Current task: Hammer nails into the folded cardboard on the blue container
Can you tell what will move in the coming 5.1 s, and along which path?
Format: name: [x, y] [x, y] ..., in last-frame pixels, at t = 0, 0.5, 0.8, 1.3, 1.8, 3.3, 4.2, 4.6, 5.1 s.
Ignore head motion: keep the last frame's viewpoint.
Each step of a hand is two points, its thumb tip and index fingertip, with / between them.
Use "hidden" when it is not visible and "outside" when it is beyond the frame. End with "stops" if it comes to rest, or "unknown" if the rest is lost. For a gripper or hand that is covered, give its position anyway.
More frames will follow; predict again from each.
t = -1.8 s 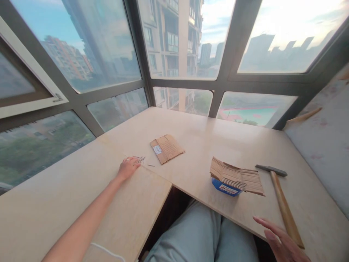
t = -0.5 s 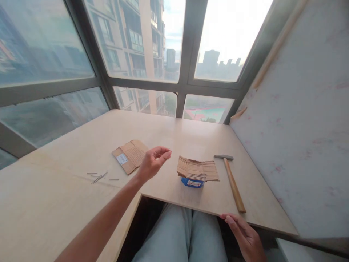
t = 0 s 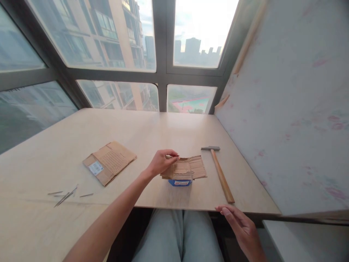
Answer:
wooden-handled hammer: [219, 170] [219, 170] [219, 170] [219, 168] [225, 163] [202, 168] [205, 170] stops
metal nail: [174, 156] [175, 158] [174, 158] [175, 159] [175, 159] [177, 161] [178, 160] stops
right hand: [223, 210]/[217, 209] [226, 195]/[220, 195] [230, 192]/[225, 192] [218, 177]/[221, 172] [223, 168]/[219, 169] [211, 184]/[209, 189] [210, 186]/[217, 196] stops

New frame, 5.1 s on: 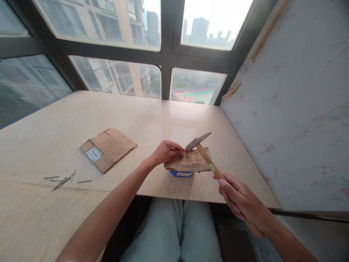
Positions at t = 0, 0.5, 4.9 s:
metal nail: [85, 181] [85, 181] [190, 149]
left hand: [185, 153]/[185, 153] [184, 154]/[184, 154] [190, 148]/[188, 149]
right hand: [217, 180]/[221, 189] [219, 180]/[214, 183] unknown

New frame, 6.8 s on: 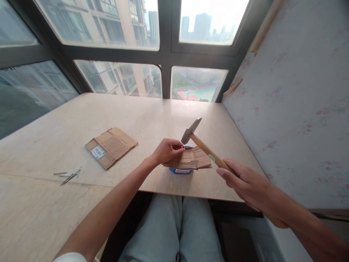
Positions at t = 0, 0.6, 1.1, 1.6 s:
wooden-handled hammer: [210, 154] [208, 157] [208, 160] [208, 160]
right hand: [217, 169]/[225, 179] [214, 173]/[221, 184] [214, 173]/[220, 184] [215, 176]/[221, 188]

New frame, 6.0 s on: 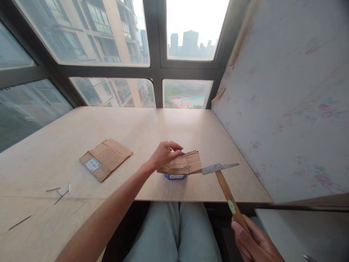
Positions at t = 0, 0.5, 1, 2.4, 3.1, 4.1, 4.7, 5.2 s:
wooden-handled hammer: hidden hidden [226, 194] [202, 167] [197, 165] [198, 163] stops
left hand: [181, 151]/[184, 151] [180, 153]/[182, 152] [179, 153]/[181, 152] [177, 156]/[178, 155] [177, 157]/[179, 154] [177, 157]/[176, 157] stops

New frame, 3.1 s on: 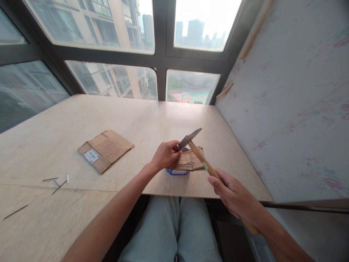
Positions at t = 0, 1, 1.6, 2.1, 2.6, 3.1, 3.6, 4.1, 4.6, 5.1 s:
left hand: [181, 152]/[183, 149] [181, 152]/[180, 152] [182, 152]/[181, 152] [181, 152]/[180, 153] [179, 153]/[181, 150] [172, 160]/[170, 162] [172, 160]/[168, 165] [173, 158]/[171, 163] [168, 155]/[168, 159] unknown
right hand: [207, 175]/[211, 184] [208, 174]/[213, 184] [210, 176]/[214, 187] [211, 176]/[216, 188] stops

